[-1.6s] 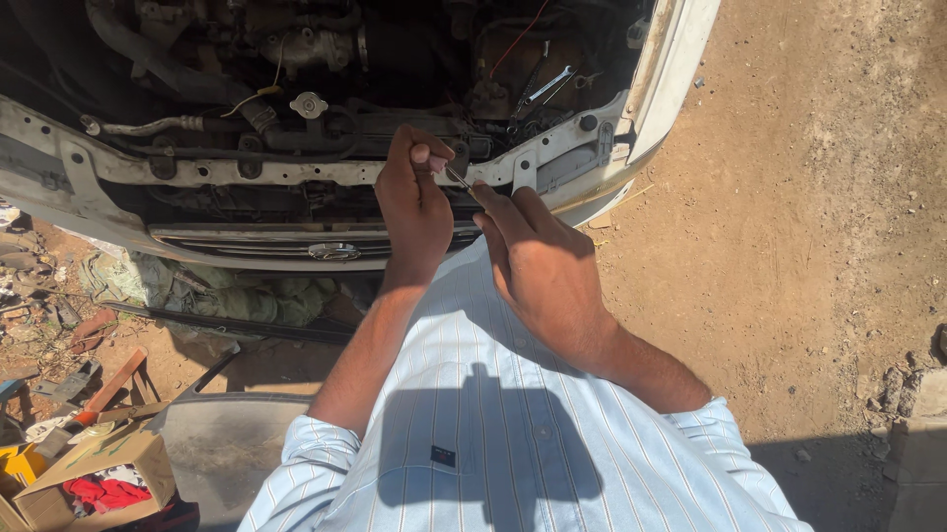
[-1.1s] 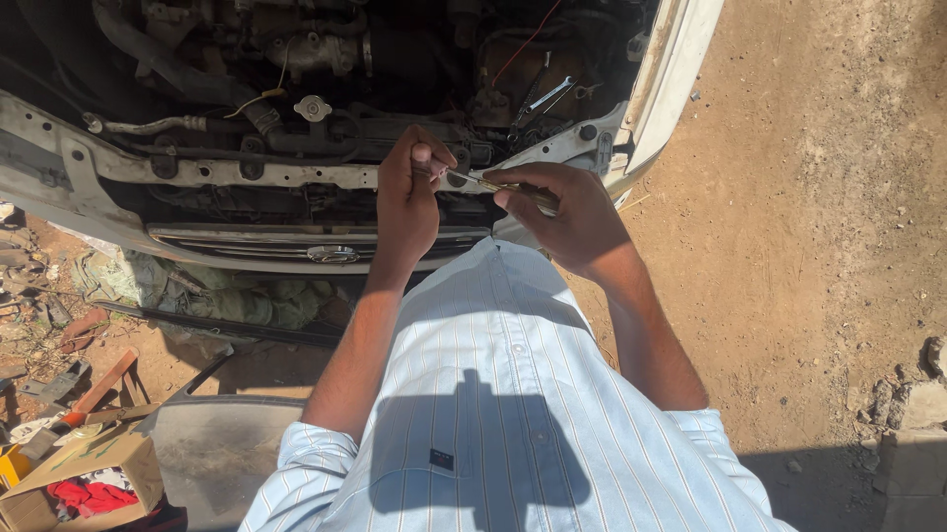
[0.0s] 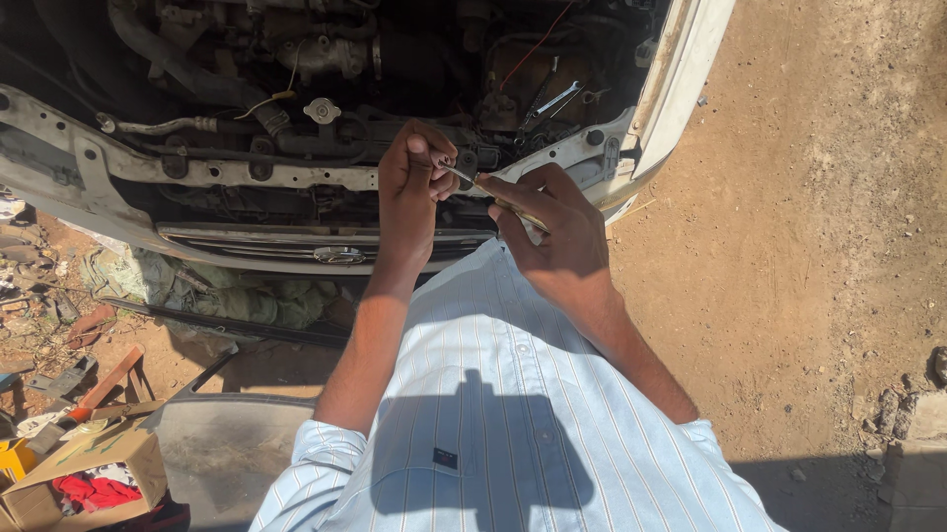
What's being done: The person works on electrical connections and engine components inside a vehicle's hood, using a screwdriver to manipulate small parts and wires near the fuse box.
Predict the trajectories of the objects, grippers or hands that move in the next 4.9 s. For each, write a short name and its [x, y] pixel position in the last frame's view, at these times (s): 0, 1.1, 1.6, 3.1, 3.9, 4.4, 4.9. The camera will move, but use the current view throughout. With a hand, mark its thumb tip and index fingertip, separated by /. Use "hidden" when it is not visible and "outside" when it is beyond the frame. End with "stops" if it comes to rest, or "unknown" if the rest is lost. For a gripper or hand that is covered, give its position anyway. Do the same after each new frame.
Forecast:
small screwdriver with translucent yellowish handle: [491, 194] [479, 187] [471, 184] [675, 200] [665, 209] stops
small pink cartridge fuse: [440, 164] [443, 169] [436, 172] [641, 61] hidden hidden hidden
left hand: [417, 134]/[448, 158] [433, 142]/[446, 161] [429, 141]/[439, 163] [644, 59]/[643, 52] [650, 1]/[638, 7] outside [603, 30]/[607, 20]
right hand: [495, 211]/[482, 176] [506, 208]/[482, 181] [498, 200]/[474, 182] [674, 195]/[660, 213] stops

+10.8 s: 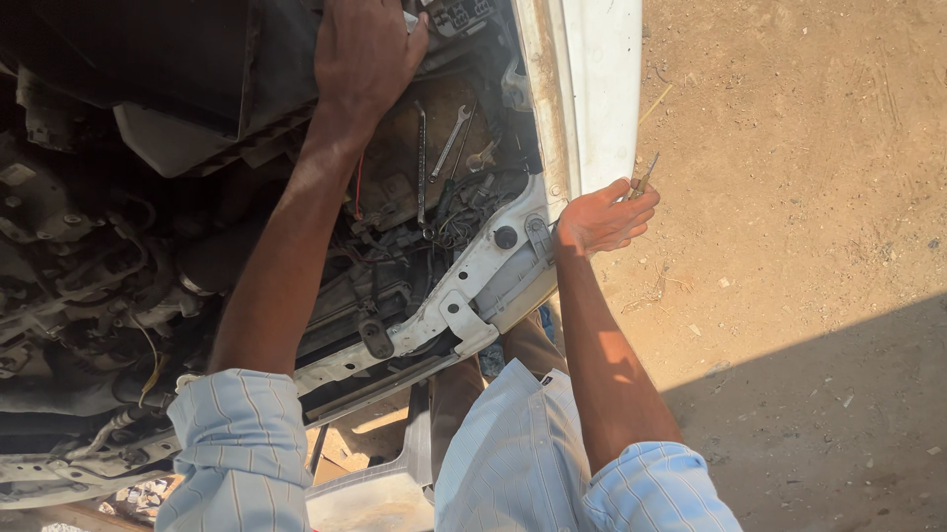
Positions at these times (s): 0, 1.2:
left hand: [420, 20]/outside [422, 19]/[391, 34]

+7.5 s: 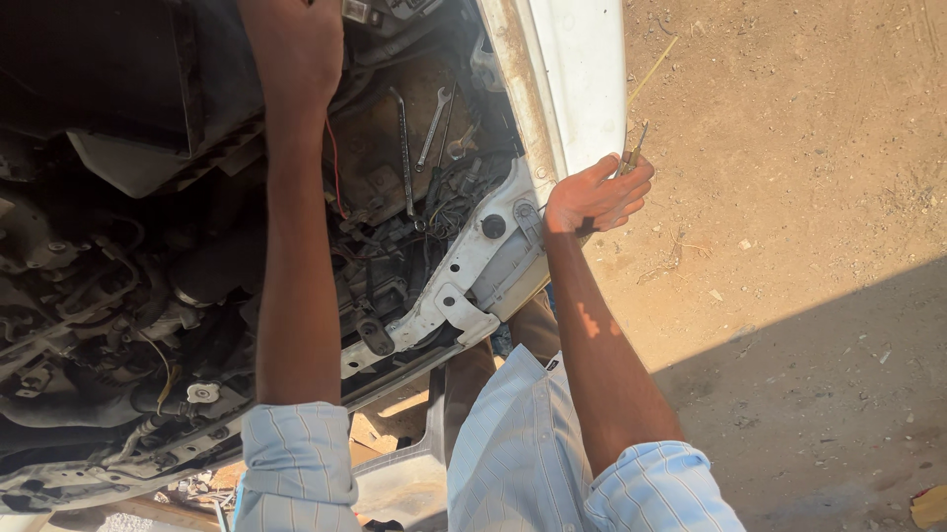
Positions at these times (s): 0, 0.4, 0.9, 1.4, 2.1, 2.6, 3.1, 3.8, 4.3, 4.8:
small screwdriver with translucent yellowish handle: [629, 161] [636, 143] [593, 330] outside outside outside [506, 137] outside outside outside
small yellow blade fuse: hidden [364, 306] outside outside outside outside [363, 222] [372, 185] hidden hidden
right hand: [619, 154]/[629, 156] [628, 142]/[635, 145] [566, 319]/[566, 327] outside outside outside [486, 157]/[508, 138] outside unknown

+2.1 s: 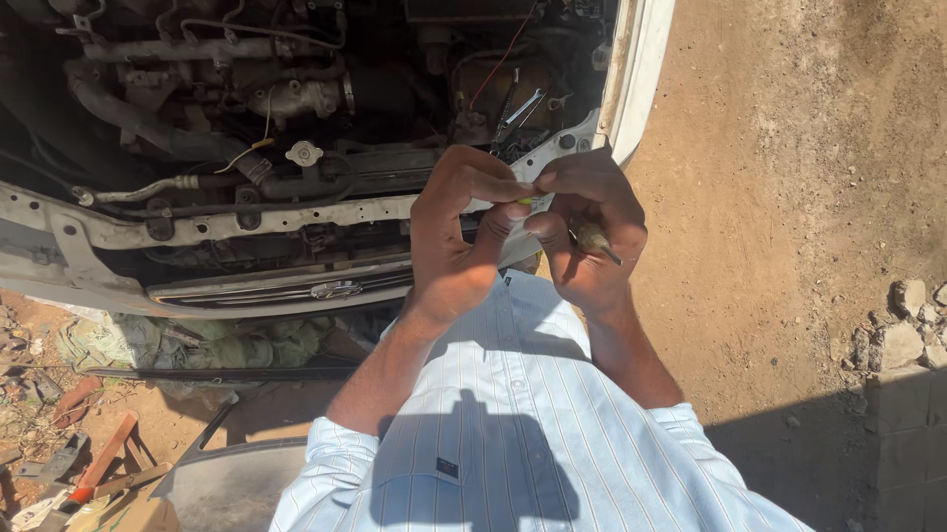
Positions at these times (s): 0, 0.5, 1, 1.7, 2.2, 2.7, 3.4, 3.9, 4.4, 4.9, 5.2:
small screwdriver with translucent yellowish handle: [593, 239] [610, 128] [619, 76] outside outside outside outside outside outside outside outside
small yellow blade fuse: [527, 201] [554, 116] [555, 58] [541, 66] hidden hidden hidden hidden hidden hidden hidden
left hand: [525, 202]/[520, 200] [556, 119]/[552, 117] [555, 60]/[554, 66] [539, 70]/[537, 68] [544, 132]/[540, 129] [543, 137]/[538, 134] [543, 142]/[537, 137] [542, 143]/[538, 141] stops
right hand: [536, 212]/[555, 188] [582, 122]/[586, 106] [612, 75]/[613, 84] outside unknown

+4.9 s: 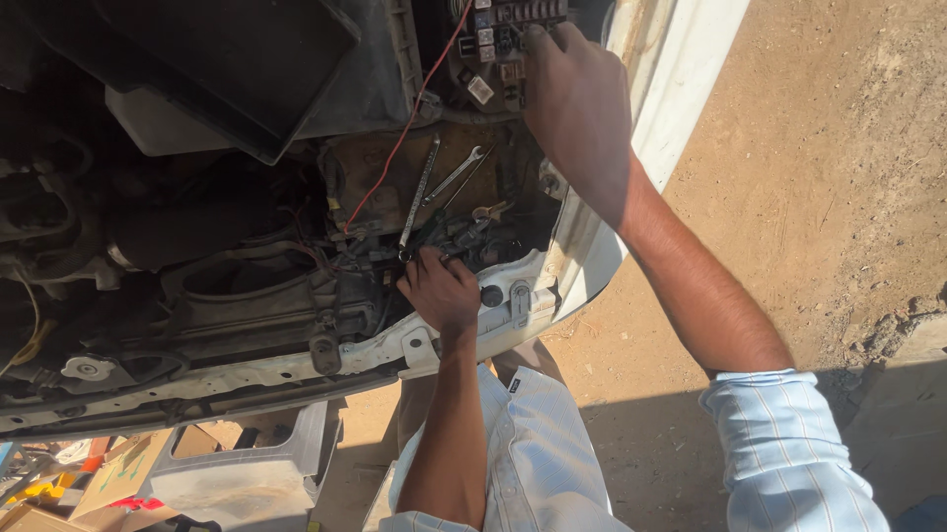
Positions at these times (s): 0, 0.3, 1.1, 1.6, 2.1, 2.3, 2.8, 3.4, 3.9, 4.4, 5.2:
small screwdriver with translucent yellowish handle: [556, 27] [553, 27] hidden hidden hidden hidden [514, 49] [541, 36] [527, 56] [554, 73] [562, 90]
right hand: [532, 58]/[529, 29] [553, 38]/[553, 21] [557, 48]/[550, 37] [545, 55]/[538, 33] [525, 33]/[522, 10] [499, 96]/[507, 47] [517, 69]/[523, 45] [536, 36]/[537, 41] [526, 63]/[528, 56] [548, 90]/[556, 73] [558, 100]/[563, 66]

